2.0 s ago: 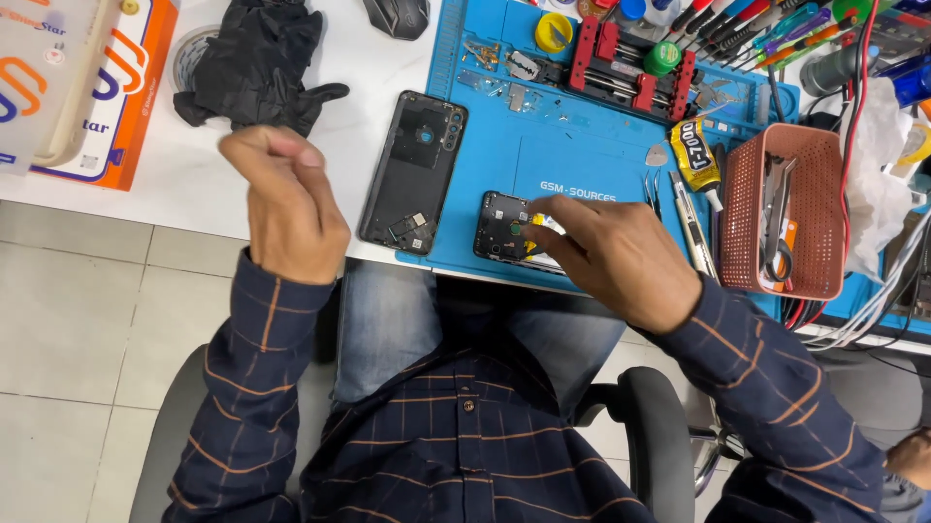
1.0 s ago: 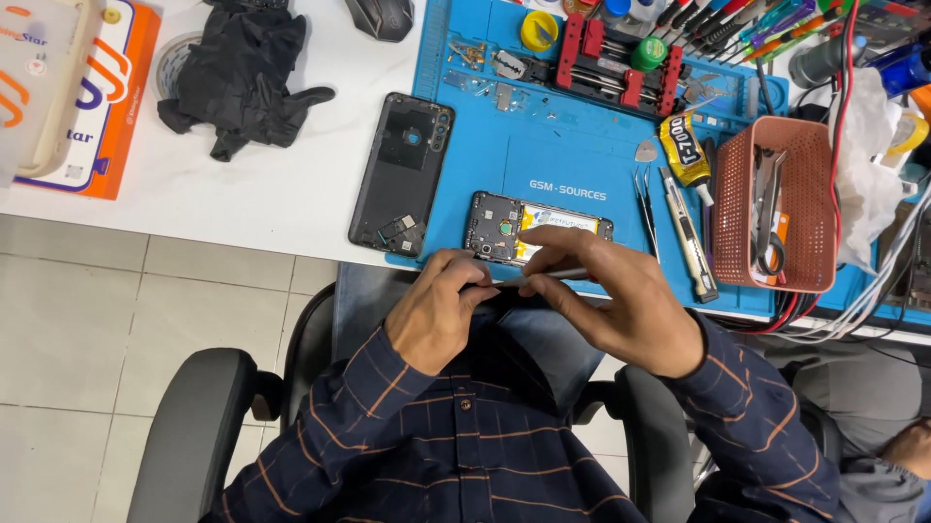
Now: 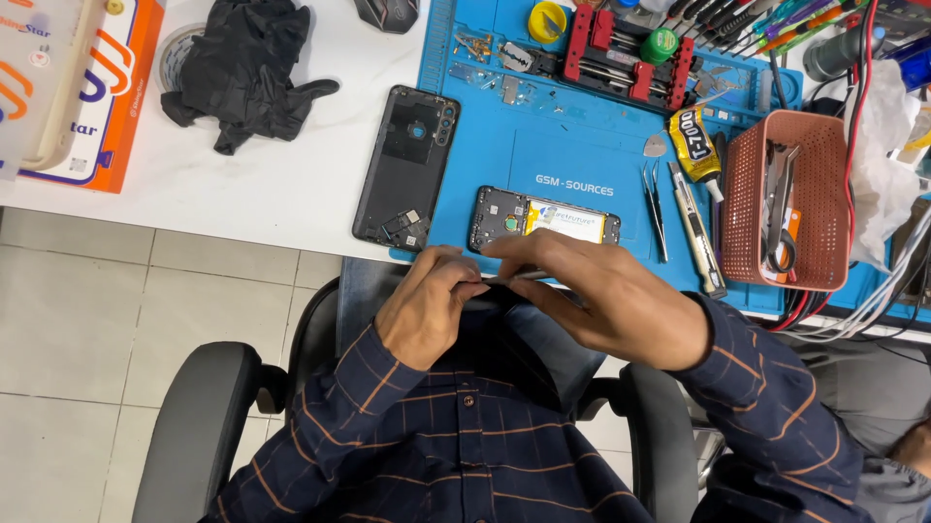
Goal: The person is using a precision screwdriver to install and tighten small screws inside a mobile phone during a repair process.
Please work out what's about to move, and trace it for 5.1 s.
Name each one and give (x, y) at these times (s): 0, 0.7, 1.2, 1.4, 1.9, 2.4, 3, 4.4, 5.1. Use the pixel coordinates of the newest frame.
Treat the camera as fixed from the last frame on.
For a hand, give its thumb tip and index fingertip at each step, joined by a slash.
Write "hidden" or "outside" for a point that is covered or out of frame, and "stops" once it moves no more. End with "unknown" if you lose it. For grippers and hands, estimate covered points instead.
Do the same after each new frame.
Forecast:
silver precision screwdriver with red cap: (527, 275) (512, 226) (495, 229) hidden hidden hidden (788, 106) (786, 91) (828, 109)
left hand: (472, 286)/(471, 273) (474, 276)/(450, 249) (484, 289)/(464, 267) (481, 291)/(462, 272) (479, 294)/(466, 267) (480, 292)/(455, 273) (486, 293)/(464, 272) (489, 294)/(470, 277) (509, 301)/(481, 282)
right hand: (521, 293)/(493, 252) (496, 237)/(472, 202) (492, 241)/(460, 183) (475, 240)/(463, 190) (471, 249)/(460, 193) (480, 246)/(461, 195) (799, 96)/(831, 58) (798, 73)/(829, 55) (847, 66)/(862, 73)

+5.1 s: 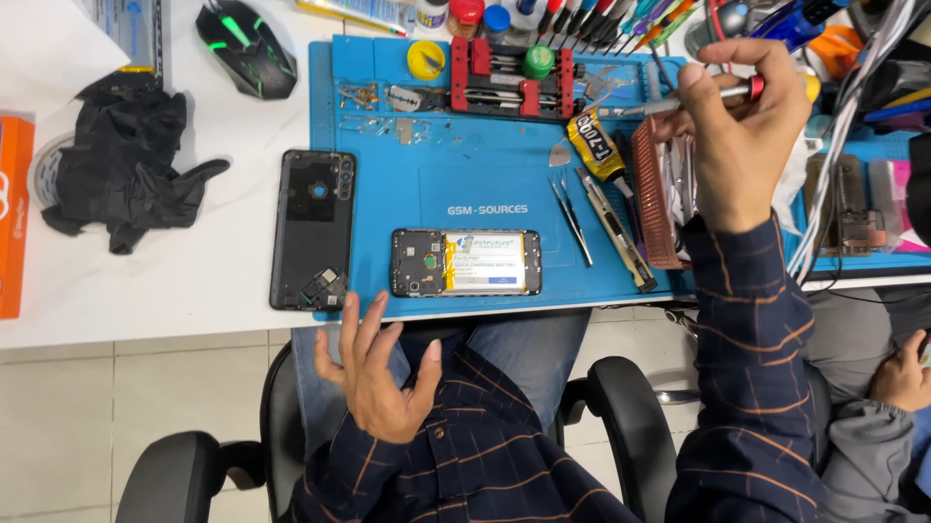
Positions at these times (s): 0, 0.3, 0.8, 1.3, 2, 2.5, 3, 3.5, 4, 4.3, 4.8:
silver precision screwdriver with red cap: (681, 102) (598, 177) (595, 201) (606, 201) (782, 236) (804, 249) (706, 255) (487, 266) (517, 269) (613, 313) (609, 329)
left hand: (435, 341)/(402, 328) (481, 242)/(467, 227) (505, 241)/(501, 221) (491, 228)/(489, 233) (606, 91)/(606, 99) (597, 83)/(598, 99) unknown
right hand: (683, 62)/(702, 63) (606, 138)/(621, 134) (601, 168)/(622, 155) (615, 166)/(635, 157) (820, 207)/(831, 213) (844, 246)/(874, 231) (714, 246)/(752, 230) (494, 254)/(509, 226) (527, 257)/(545, 233) (617, 304)/(636, 289) (615, 323)/(625, 309)

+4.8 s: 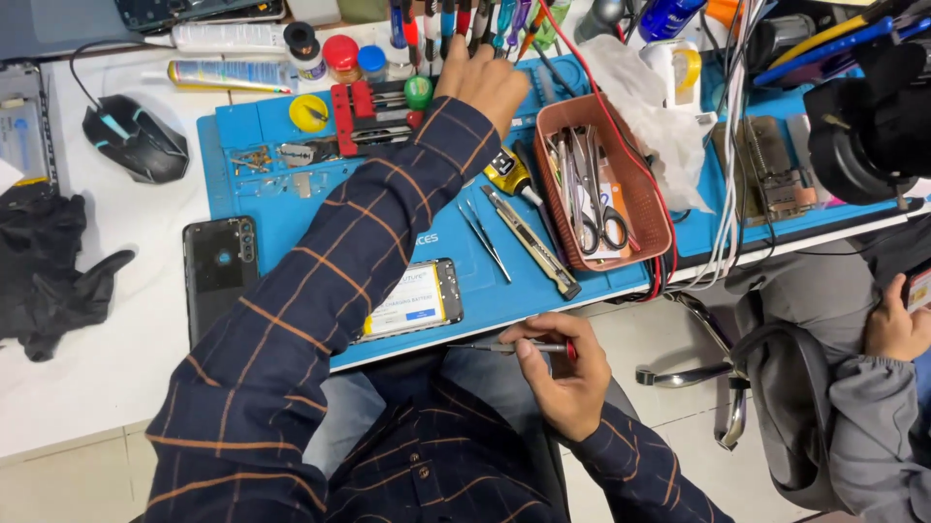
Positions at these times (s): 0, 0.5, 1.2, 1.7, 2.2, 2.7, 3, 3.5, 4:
silver precision screwdriver with red cap: (516, 347) (506, 331) (435, 330) (295, 159) (232, 111) (241, 106) (228, 109) stops
small blue compartment lid: (237, 122) (237, 122) (237, 108) (237, 99) (249, 94) (253, 92) (250, 97) (248, 114) hidden
left hand: (499, 98)/(502, 109) (438, 85)/(431, 86) (241, 140)/(259, 145) (206, 102)/(226, 101) (217, 76)/(226, 80) (220, 80)/(231, 79) (223, 79)/(229, 80) (248, 129)/(253, 114) (268, 122)/(253, 134)
right hand: (521, 340)/(530, 324) (517, 325)/(525, 310) (447, 319)/(457, 300) (302, 146)/(314, 127) (212, 101)/(214, 85) (223, 102)/(216, 85) (211, 100)/(208, 82) (232, 87)/(238, 71) (225, 86)/(233, 69)

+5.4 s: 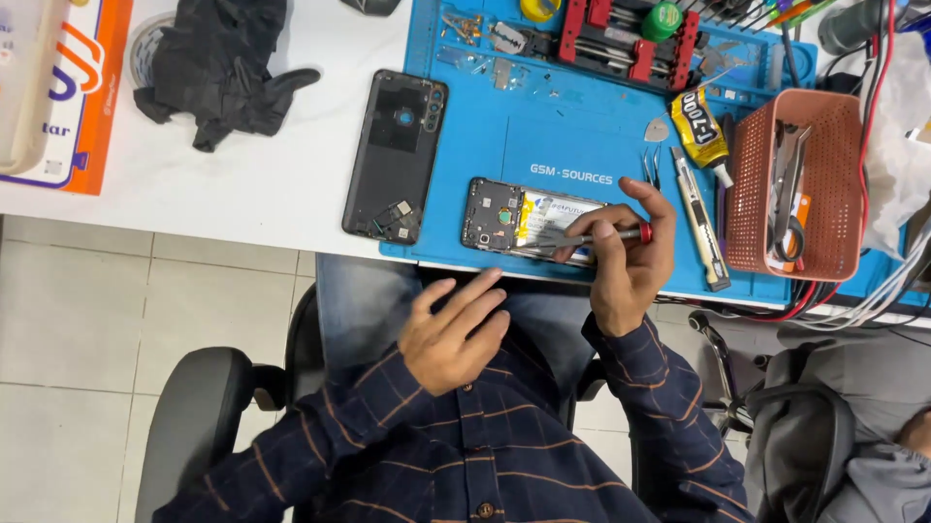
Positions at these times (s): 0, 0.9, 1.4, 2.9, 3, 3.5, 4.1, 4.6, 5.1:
silver precision screwdriver with red cap: (579, 240) (561, 244) (562, 252) (539, 254) (538, 253) (496, 232) (518, 238) (523, 235) (674, 189)
left hand: (507, 325)/(510, 318) (500, 313)/(504, 305) (499, 312)/(502, 304) (499, 312)/(503, 301) (500, 312)/(503, 301) (501, 316)/(506, 304) (491, 304)/(495, 316) (486, 307)/(490, 316) (493, 297)/(496, 304)
right hand: (605, 228)/(627, 184) (581, 236)/(600, 194) (577, 247)/(602, 210) (551, 243)/(549, 215) (550, 244)/(548, 214) (501, 233)/(489, 218) (495, 250)/(474, 197) (498, 245)/(478, 203) (677, 186)/(696, 158)

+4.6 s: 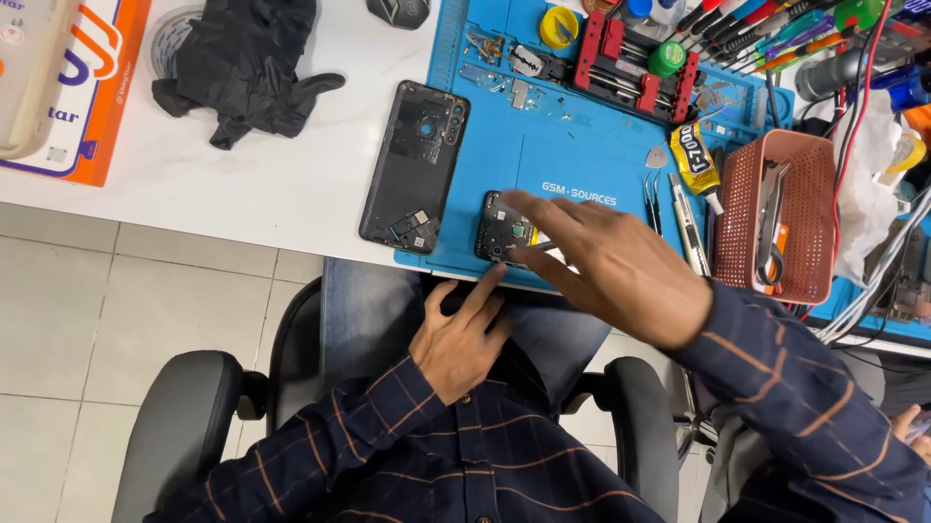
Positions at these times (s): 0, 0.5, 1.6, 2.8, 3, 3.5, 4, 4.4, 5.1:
silver precision screwdriver with red cap: (544, 247) (684, 211) (651, 226) stops
small SIM tray with card: (410, 222) (410, 222) (410, 222) (410, 222) (410, 222) (410, 222) (418, 211) (425, 202) (427, 207)
left hand: (496, 316)/(499, 324) (502, 306)/(504, 313) (439, 350)/(435, 340) (419, 229)/(405, 211) (418, 223)/(407, 220) (395, 217)/(394, 220) (411, 207)/(408, 208) (423, 195)/(415, 208) (422, 198)/(411, 210)
right hand: (524, 255)/(507, 215) (692, 210)/(709, 184) (568, 262)/(603, 205) (549, 247)/(567, 205) (469, 262)/(471, 225) (417, 231)/(434, 199) (416, 208)/(421, 193) (436, 204)/(437, 207) (426, 203)/(432, 217)

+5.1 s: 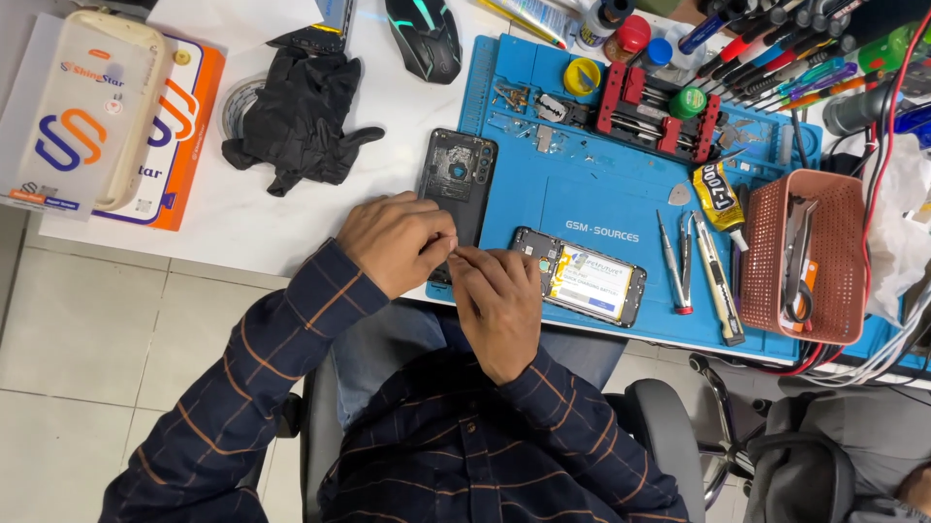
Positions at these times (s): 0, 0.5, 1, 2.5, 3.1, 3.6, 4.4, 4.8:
small SIM tray with card: (452, 248) (450, 249) (543, 195) hidden hidden hidden hidden (528, 222)
left hand: (448, 239)/(438, 250) (445, 234)/(435, 245) (538, 188)/(527, 194) (371, 392)/(387, 380) (275, 478)/(269, 464) (300, 388)/(288, 374) (207, 348)/(258, 347) (316, 414)/(334, 396)
right hand: (451, 248)/(456, 259) (455, 282)/(452, 275) (487, 326)/(497, 313) (454, 248)/(450, 247) (350, 385)/(335, 361) (336, 411)/(300, 395) (453, 277)/(449, 266) (428, 348)/(408, 330)

